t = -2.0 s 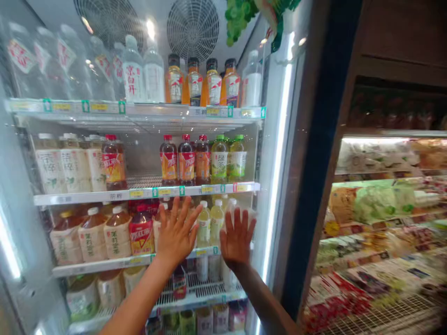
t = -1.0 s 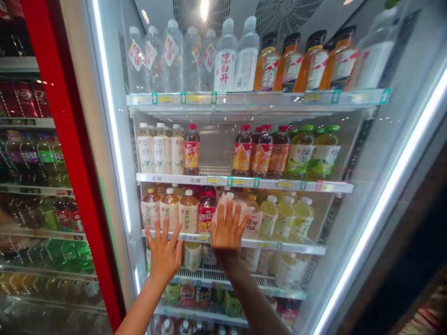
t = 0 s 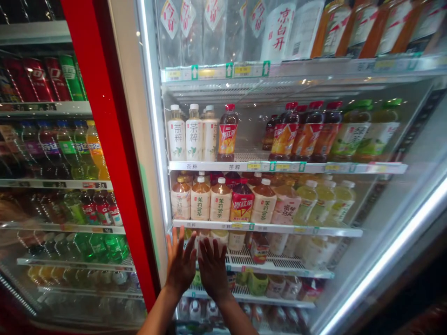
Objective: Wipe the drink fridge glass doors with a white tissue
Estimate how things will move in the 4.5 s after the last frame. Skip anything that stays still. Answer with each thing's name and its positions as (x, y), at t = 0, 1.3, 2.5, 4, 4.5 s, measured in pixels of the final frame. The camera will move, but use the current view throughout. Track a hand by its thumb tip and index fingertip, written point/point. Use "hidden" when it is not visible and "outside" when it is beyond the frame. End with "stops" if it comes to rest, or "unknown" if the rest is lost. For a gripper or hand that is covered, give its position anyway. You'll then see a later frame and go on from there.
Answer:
white tissue: (210, 248) (321, 225) (392, 219) (294, 108) (289, 51)
left hand: (191, 251)/(196, 234) (274, 242)/(288, 226) (310, 247)/(331, 232) (225, 164)/(234, 137) (247, 133)/(267, 96)
right hand: (204, 257)/(202, 243) (297, 232)/(317, 217) (354, 218)/(399, 205) (272, 146)/(276, 110) (272, 96)/(270, 53)

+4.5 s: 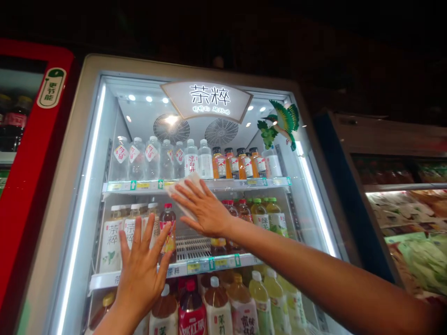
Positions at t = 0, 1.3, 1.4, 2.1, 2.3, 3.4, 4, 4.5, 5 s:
white tissue: (186, 192) (321, 183) (316, 196) (313, 246) (327, 214) (151, 268) (134, 228) outside outside
left hand: (164, 250)/(169, 225) (285, 226)/(297, 204) (287, 230)/(299, 209) (296, 251)/(302, 227) (271, 252)/(280, 228) (127, 278)/(134, 249) (113, 275)/(114, 246) (115, 325)/(122, 291) outside
right hand: (182, 217)/(174, 193) (298, 193)/(306, 171) (299, 217)/(304, 188) (317, 292)/(301, 245) (308, 233)/(314, 204) (143, 325)/(127, 275) (122, 276)/(113, 238) outside outside

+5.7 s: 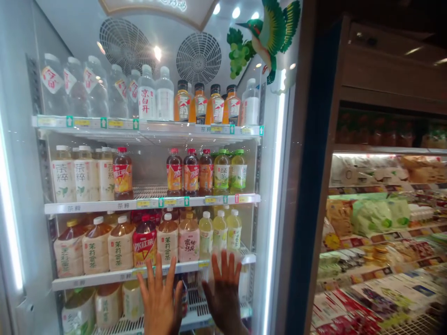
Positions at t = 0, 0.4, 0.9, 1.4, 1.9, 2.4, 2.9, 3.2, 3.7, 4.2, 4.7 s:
white tissue: (224, 266) (229, 279) (209, 262) (150, 250) (75, 239) (78, 285) outside (154, 277) (230, 276) (260, 292) (208, 278)
left hand: (174, 281)/(174, 259) (175, 281)/(175, 259) (151, 294)/(153, 270) (87, 299)/(81, 273) (31, 312)/(29, 282) (30, 324)/(30, 295) (37, 331)/(29, 304) (85, 309)/(79, 285) (155, 297)/(151, 277) (180, 304)/(178, 280) (147, 322)/(142, 296)
right hand: (204, 279)/(214, 255) (211, 292)/(224, 271) (187, 271)/(204, 250) (125, 266)/(143, 244) (52, 251)/(58, 226) (60, 295)/(69, 269) outside (135, 288)/(145, 268) (214, 277)/(234, 266) (241, 291)/(261, 279) (187, 289)/(207, 270)

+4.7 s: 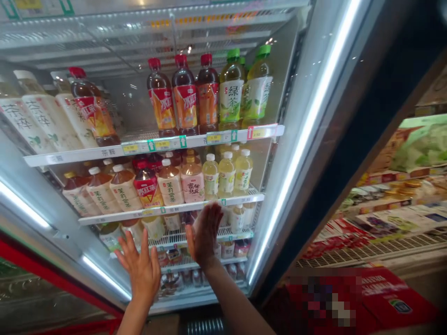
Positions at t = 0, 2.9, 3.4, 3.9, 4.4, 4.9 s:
white tissue: (210, 216) (170, 162) (229, 183) (256, 189) (235, 165) (157, 138)
right hand: (190, 225)/(208, 210) (149, 181)/(148, 156) (204, 197)/(218, 175) (224, 204)/(246, 181) (207, 185)/(228, 151) (129, 164)/(145, 115)

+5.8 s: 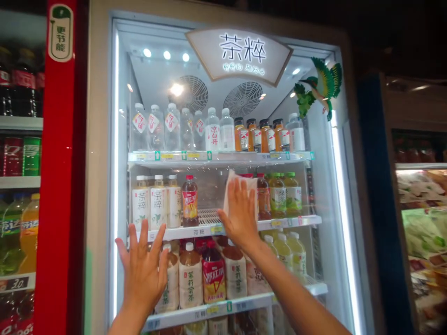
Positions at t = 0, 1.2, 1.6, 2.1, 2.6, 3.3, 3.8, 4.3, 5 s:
white tissue: (240, 193) (183, 114) (174, 140) (233, 136) (279, 148) (338, 150) (306, 125) (254, 103) (156, 98)
left hand: (163, 248)/(164, 226) (146, 215)/(141, 191) unknown
right hand: (212, 212)/(226, 184) (160, 149)/(157, 117) (172, 174)/(159, 142) (220, 165)/(213, 137) (264, 170)/(261, 140) (328, 174)/(320, 144) (296, 146)/(293, 117) (239, 120)/(240, 91) (146, 119)/(141, 96)

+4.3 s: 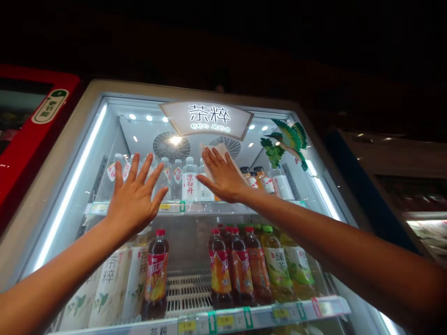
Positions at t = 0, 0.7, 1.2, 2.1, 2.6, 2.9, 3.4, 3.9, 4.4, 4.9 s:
white tissue: (218, 158) (116, 155) (50, 164) (112, 146) (189, 158) (211, 292) outside outside outside outside
left hand: (167, 189)/(163, 165) (102, 223)/(107, 193) (53, 268)/(44, 226) (69, 297)/(58, 252) (132, 294)/(121, 252) outside/(170, 293) outside outside outside outside
right hand: (203, 175)/(205, 148) (98, 174)/(106, 152) (36, 199)/(40, 168) (88, 171)/(99, 147) (167, 186)/(167, 159) outside/(176, 286) outside outside outside outside/(348, 330)

